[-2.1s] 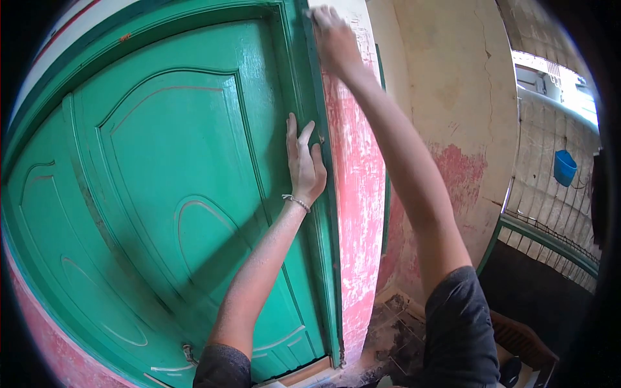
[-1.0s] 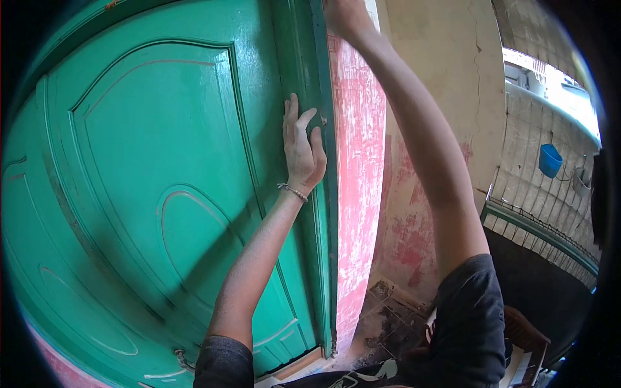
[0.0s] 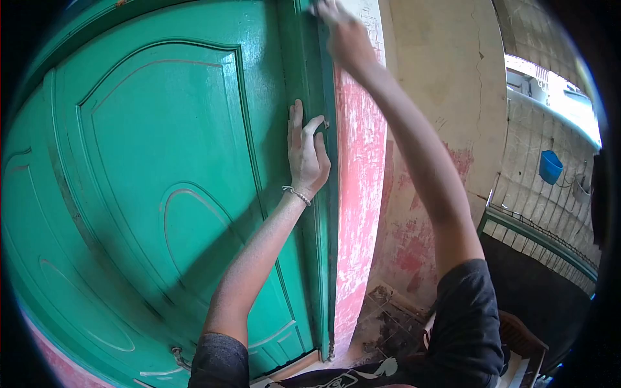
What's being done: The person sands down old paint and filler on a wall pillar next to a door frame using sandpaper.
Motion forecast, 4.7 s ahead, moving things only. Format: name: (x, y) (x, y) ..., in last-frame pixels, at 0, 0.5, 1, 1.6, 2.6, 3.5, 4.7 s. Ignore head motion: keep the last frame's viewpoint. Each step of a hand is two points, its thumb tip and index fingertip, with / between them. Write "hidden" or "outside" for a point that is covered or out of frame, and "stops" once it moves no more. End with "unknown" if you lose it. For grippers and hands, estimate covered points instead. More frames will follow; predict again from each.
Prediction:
small piece of sandpaper: (314, 10) (317, 32) (342, 172) hidden hidden hidden hidden
left hand: (318, 133)/(320, 117) (317, 138)/(319, 122) (314, 164)/(306, 136) (324, 182)/(308, 162) (327, 181)/(306, 167) (325, 184)/(304, 168) (323, 192)/(315, 178)
right hand: (334, 26)/(318, 6) (339, 49)/(321, 28) (351, 177)/(349, 161) (364, 138)/(362, 124) (333, 263)/(363, 249) (319, 309)/(345, 287) (344, 1)/outside

